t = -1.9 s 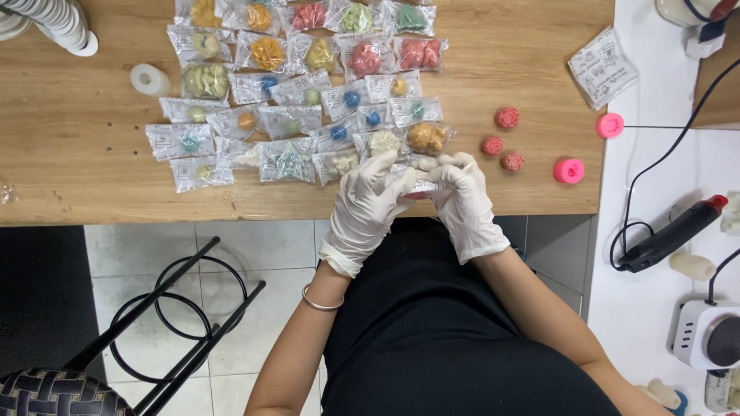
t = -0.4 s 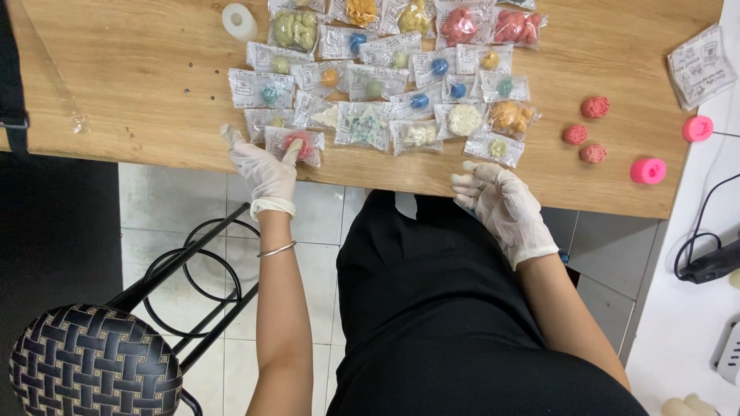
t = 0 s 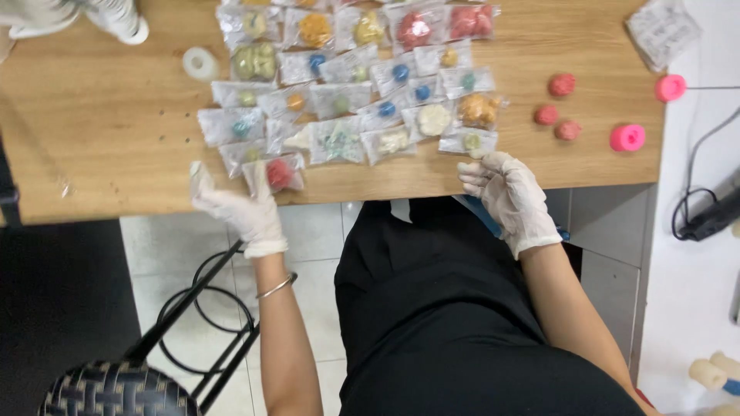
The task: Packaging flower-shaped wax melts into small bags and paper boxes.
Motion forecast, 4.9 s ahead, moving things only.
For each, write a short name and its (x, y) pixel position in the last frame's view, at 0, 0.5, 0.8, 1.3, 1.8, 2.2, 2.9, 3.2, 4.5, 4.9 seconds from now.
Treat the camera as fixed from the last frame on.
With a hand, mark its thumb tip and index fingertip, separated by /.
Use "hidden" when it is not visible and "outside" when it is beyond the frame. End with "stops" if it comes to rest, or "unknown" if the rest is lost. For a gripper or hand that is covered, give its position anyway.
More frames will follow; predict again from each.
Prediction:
small clear printed bag: hidden hidden hidden (663, 33) outside outside (729, 41) (678, 100) (533, 148) (503, 193)
left hand: (261, 163)/(201, 167) (414, 120)/(407, 117) (526, 124)/(534, 115) (599, 109)/(607, 102) (710, 83)/(714, 73) outside (695, 101)/(673, 40) (712, 105)/(676, 51) (525, 131)/(523, 111) (511, 133)/(503, 146)
right hand: (490, 156)/(477, 156) (645, 110)/(647, 108) (677, 49)/(697, 28) (639, 66)/(642, 61) outside outside (739, 50)/outside (723, 81)/(719, 50) (567, 132)/(603, 104) (495, 172)/(519, 156)

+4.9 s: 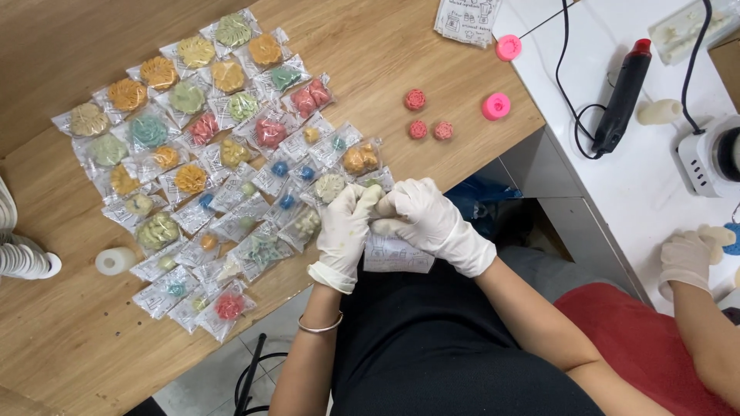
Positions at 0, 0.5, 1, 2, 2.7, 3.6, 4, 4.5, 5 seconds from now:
small clear printed bag: (395, 243) (392, 229) (388, 204) (425, 202) (413, 166) (421, 151) (411, 146) (404, 139) (410, 132)
small red flower wax melt: (415, 99) (415, 99) (415, 99) (415, 99) (421, 99) (410, 145) (419, 131) (406, 129) (401, 135)
left hand: (375, 190)/(377, 200) (374, 189)/(363, 167) (380, 186)/(374, 159) (451, 250)/(396, 147) (448, 185)/(376, 135) (413, 173)/(394, 108) (378, 157)/(342, 145) (402, 141)/(406, 128) (405, 143)/(403, 127)
right hand: (376, 232)/(386, 210) (385, 225)/(390, 195) (386, 230)/(400, 215) (430, 238)/(410, 226) (426, 98)/(427, 62) (429, 134)/(416, 125) (438, 124)/(427, 111) (442, 117)/(427, 113) (474, 144)/(443, 113)

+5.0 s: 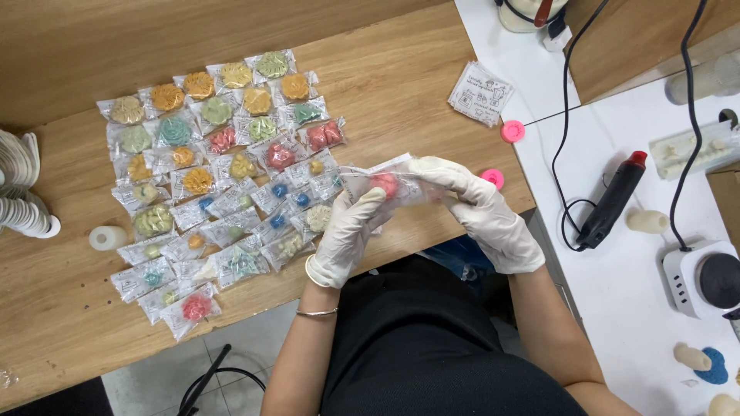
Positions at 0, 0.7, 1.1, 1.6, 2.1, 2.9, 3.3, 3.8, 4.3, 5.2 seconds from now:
small clear printed bag: (385, 185) (403, 182) (414, 186) (411, 185) (409, 192) (400, 163) (402, 174) (405, 172) (409, 166) (402, 187)
small red flower wax melt: (384, 185) (396, 194) (411, 202) (409, 207) (411, 212) (410, 184) (419, 188) (409, 185) (418, 178) (406, 197)
left hand: (378, 193)/(383, 179) (411, 203)/(391, 160) (407, 197)/(403, 168) (393, 203)/(385, 169) (408, 205)/(415, 201) (375, 172)/(377, 155) (386, 186)/(379, 162) (370, 159)/(364, 147) (359, 163)/(325, 131) (386, 188)/(386, 177)
right hand: (440, 209)/(413, 176) (422, 190)/(415, 181) (426, 204)/(425, 187) (437, 165)/(453, 156) (429, 147)/(448, 130) (412, 161)/(411, 143) (421, 161)/(424, 146) (431, 146)/(435, 144) (453, 146)/(452, 143) (412, 171)/(403, 137)

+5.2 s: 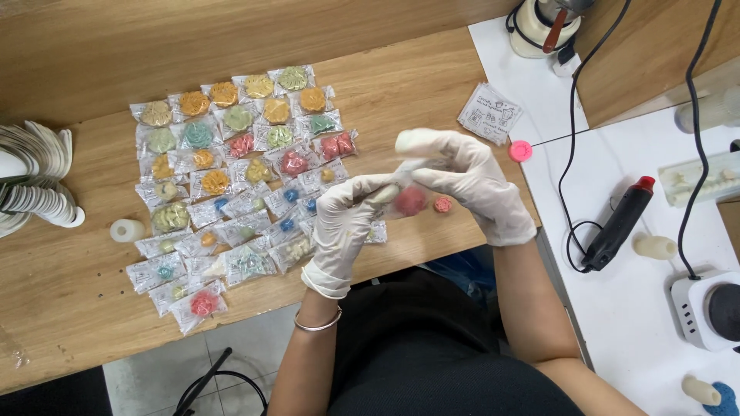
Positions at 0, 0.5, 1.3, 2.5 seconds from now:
small clear printed bag: (407, 190) (399, 192) (359, 227) (229, 288)
small red flower wax melt: (410, 200) (407, 213) (375, 234) (243, 295)
left hand: (392, 190)/(392, 180) (400, 205)/(361, 128) (388, 260)/(329, 225) (239, 333)/(178, 291)
right hand: (417, 174)/(410, 141) (405, 162)/(395, 149) (370, 211)/(375, 213) (238, 274)/(235, 270)

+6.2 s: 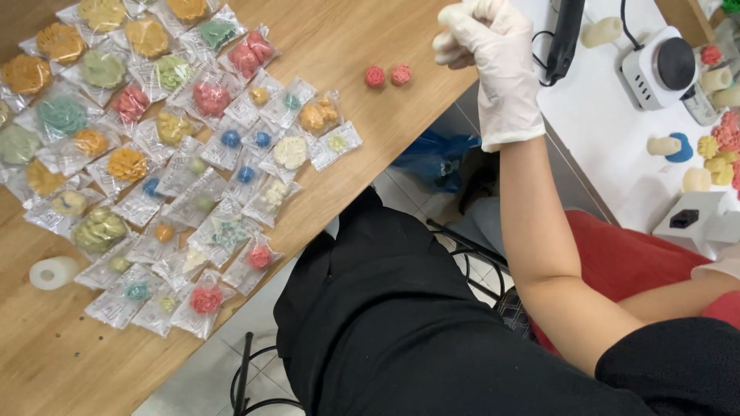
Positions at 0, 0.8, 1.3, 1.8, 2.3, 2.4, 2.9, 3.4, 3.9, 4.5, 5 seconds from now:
small clear printed bag: hidden hidden outside outside outside (466, 0) (490, 67) (492, 42) (493, 51) (478, 93) (435, 86)
small pink-red flower wax melt: (400, 74) (400, 74) (400, 74) (400, 74) (400, 74) (400, 74) (400, 74) (400, 74) (400, 74) (400, 74) (419, 84)
left hand: outside (293, 48)/(306, 50) (494, 45)/(485, 31) (480, 22)/(454, 6) outside outside (497, 72)/(474, 56) (470, 3)/(468, 16) (506, 6)/outside (497, 125)/(459, 49) (459, 107)/(393, 41)
right hand: (448, 14)/(447, 24) (424, 73)/(418, 33) outside outside outside outside (482, 6)/(471, 10) (508, 2)/outside (461, 77)/(458, 44) (506, 109)/(477, 108) (427, 95)/(413, 65)

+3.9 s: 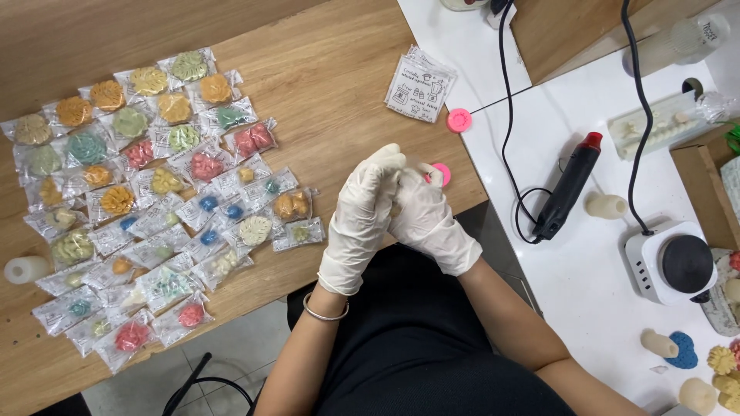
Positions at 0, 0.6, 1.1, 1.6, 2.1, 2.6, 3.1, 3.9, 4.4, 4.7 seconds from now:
small clear printed bag: (393, 202) (368, 235) (326, 217) (363, 209) (356, 203) (353, 193) (377, 195) (387, 201) (383, 204) (395, 195)
small pink-red flower wax melt: (380, 185) (380, 185) (384, 188) (372, 198) (369, 193) (370, 187) (377, 193) (379, 209) (363, 208) (390, 199)
left hand: (390, 177)/(396, 160) (370, 272)/(373, 188) (353, 239)/(290, 174) (369, 224)/(331, 156) (384, 240)/(312, 150) (347, 194)/(352, 174) (388, 205)/(378, 180) (361, 193)/(385, 213) (378, 207)/(396, 186) (376, 202)/(371, 192)
right hand: (379, 209)/(379, 182) (386, 260)/(362, 248) (381, 202)/(377, 172) (373, 218)/(363, 177) (372, 208)/(365, 176) (377, 205)/(372, 174) (384, 213)/(376, 177) (376, 229)/(366, 180) (380, 215)/(363, 188) (382, 222)/(377, 184)

